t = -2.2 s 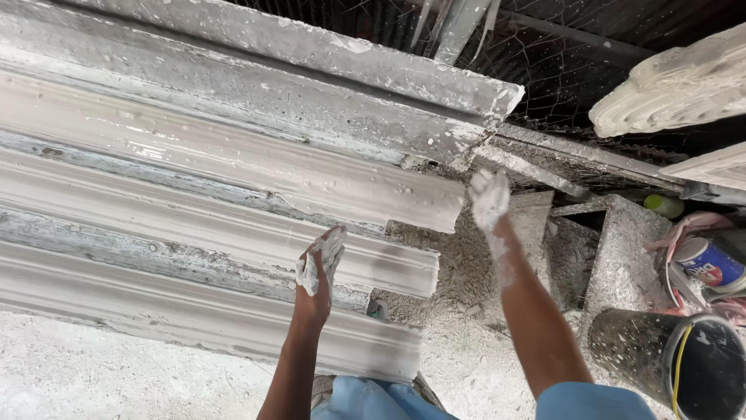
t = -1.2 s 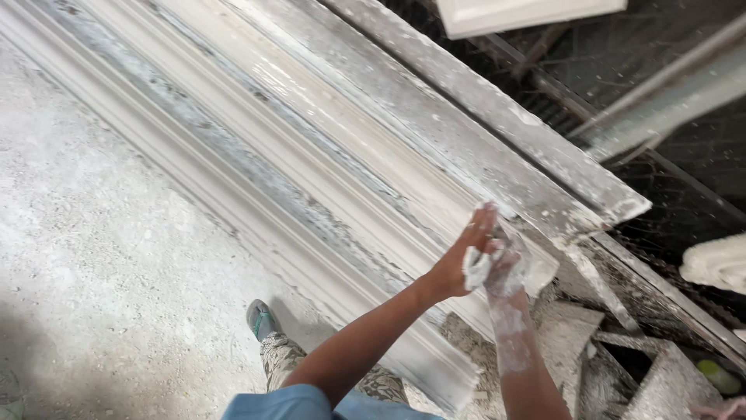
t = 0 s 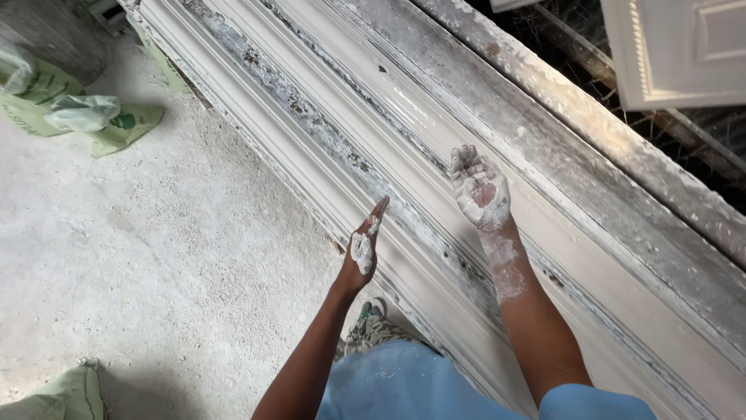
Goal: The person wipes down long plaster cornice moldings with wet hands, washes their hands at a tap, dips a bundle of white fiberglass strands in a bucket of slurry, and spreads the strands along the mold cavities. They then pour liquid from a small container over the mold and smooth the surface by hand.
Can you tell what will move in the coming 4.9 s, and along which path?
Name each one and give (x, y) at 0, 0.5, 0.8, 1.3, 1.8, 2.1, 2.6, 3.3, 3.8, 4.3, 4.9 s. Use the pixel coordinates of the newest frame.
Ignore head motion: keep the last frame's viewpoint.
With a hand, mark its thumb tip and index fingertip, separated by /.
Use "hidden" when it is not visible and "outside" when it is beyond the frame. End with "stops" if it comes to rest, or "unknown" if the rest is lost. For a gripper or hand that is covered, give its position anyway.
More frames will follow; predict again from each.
left hand: (373, 226)/(385, 199) (319, 123)/(342, 118) (287, 62)/(314, 68) (307, 58)/(333, 67) (320, 78)/(340, 80) (321, 77)/(342, 84) (318, 72)/(340, 79) (342, 100)/(362, 106) (448, 259)/(466, 270) outside outside
right hand: (483, 161)/(476, 158) (445, 65)/(435, 84) (419, 48)/(403, 56) (413, 87)/(403, 97) (410, 96)/(402, 113) (404, 83)/(396, 100) (405, 83)/(400, 104) (443, 166)/(428, 165) (492, 374)/(485, 352) outside outside

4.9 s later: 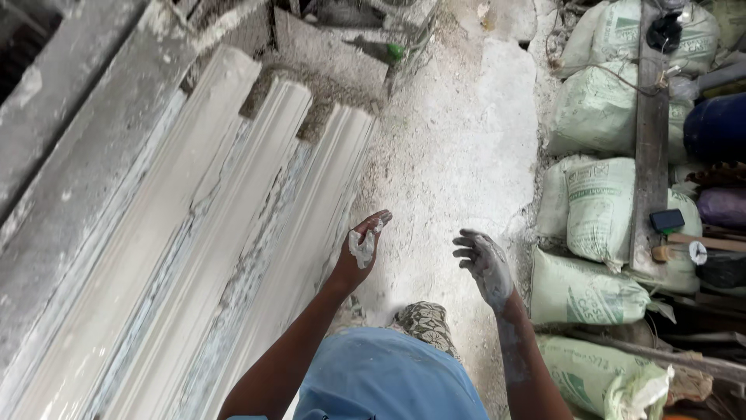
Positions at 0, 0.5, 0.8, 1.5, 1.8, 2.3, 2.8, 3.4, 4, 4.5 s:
long plaster-coated cornice mold: (128, 239) (128, 239) (128, 239) (128, 239) (128, 239) (105, 234) (98, 227) (107, 219) (110, 229) (115, 216)
left hand: (377, 226)/(385, 216) (412, 168)/(407, 156) (396, 144)/(388, 133) (292, 93)/(283, 94) (248, 91)/(245, 96) (235, 105)/(232, 102) (233, 109)/(230, 118) (235, 113)/(228, 115) (245, 111)/(234, 122) (243, 108)/(238, 115)
right hand: (478, 240)/(462, 233) (492, 143)/(475, 146) (467, 89)/(452, 96) (297, 33)/(292, 44) (189, 58)/(190, 62) (199, 93)/(203, 91) (205, 94)/(196, 100) (201, 97)/(195, 102) (197, 101)/(208, 98) (190, 90)/(198, 92)

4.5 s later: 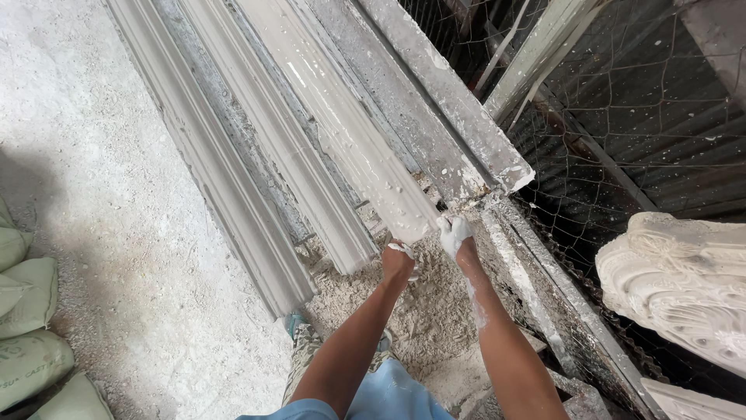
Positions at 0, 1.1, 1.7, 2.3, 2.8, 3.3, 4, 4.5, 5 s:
long plaster-coated cornice mold: (321, 93) (300, 81) (300, 81) hidden hidden hidden hidden hidden hidden
left hand: (407, 250)/(407, 243) (400, 315)/(398, 311) outside outside outside outside outside outside outside
right hand: (438, 214)/(442, 222) (443, 344)/(439, 340) outside outside outside outside outside outside outside

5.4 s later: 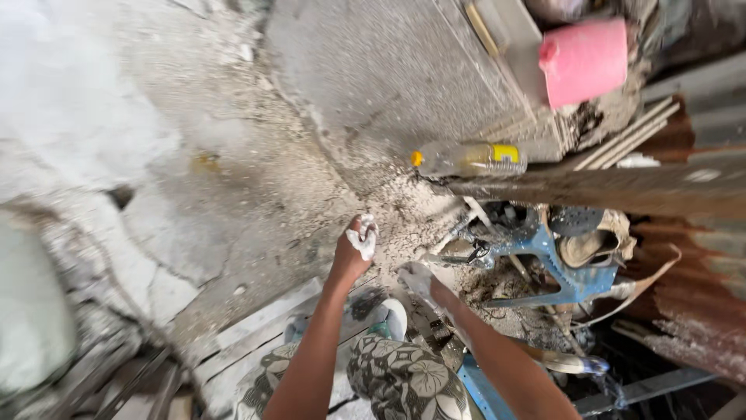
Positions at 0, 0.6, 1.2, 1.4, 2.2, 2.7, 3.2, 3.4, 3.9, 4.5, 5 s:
left hand: (373, 224)/(372, 217) (370, 191)/(365, 181) (430, 212)/(434, 210) (428, 204)/(432, 209) (421, 210)/(426, 199) (434, 200)/(434, 201) (434, 195)/(447, 194) (434, 217)/(438, 196) (464, 241)/(437, 210) (444, 195)/(437, 199) (430, 200)/(439, 200)
right hand: (396, 271)/(394, 270) (382, 189)/(389, 192) (436, 196)/(422, 188) (444, 196)/(433, 182) (427, 187)/(421, 185) (425, 208)/(418, 201) (424, 198)/(418, 199) (431, 178)/(419, 185) (406, 168)/(401, 174) (419, 215)/(420, 206) (416, 201)/(406, 205)

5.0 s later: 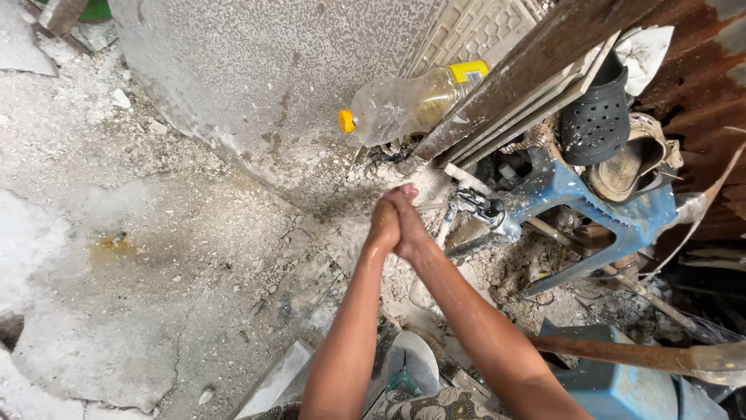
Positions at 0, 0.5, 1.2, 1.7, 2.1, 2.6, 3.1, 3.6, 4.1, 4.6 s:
left hand: (401, 187)/(413, 185) (413, 216)/(404, 188) (403, 178)/(396, 182) (422, 218)/(417, 197) (498, 225)/(476, 221) (441, 267)/(428, 268) unknown
right hand: (385, 197)/(377, 207) (401, 162)/(398, 185) (382, 228)/(391, 212) (413, 179)/(405, 188) (424, 206)/(401, 203) (389, 212)/(351, 224) unknown

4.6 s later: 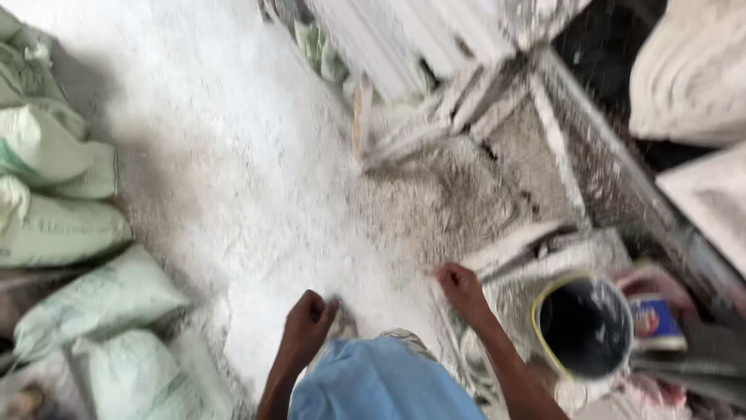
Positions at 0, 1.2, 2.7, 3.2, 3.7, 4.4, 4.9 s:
left hand: (335, 304)/(320, 316) outside outside outside outside outside outside
right hand: (439, 270)/(449, 282) outside outside outside outside outside outside

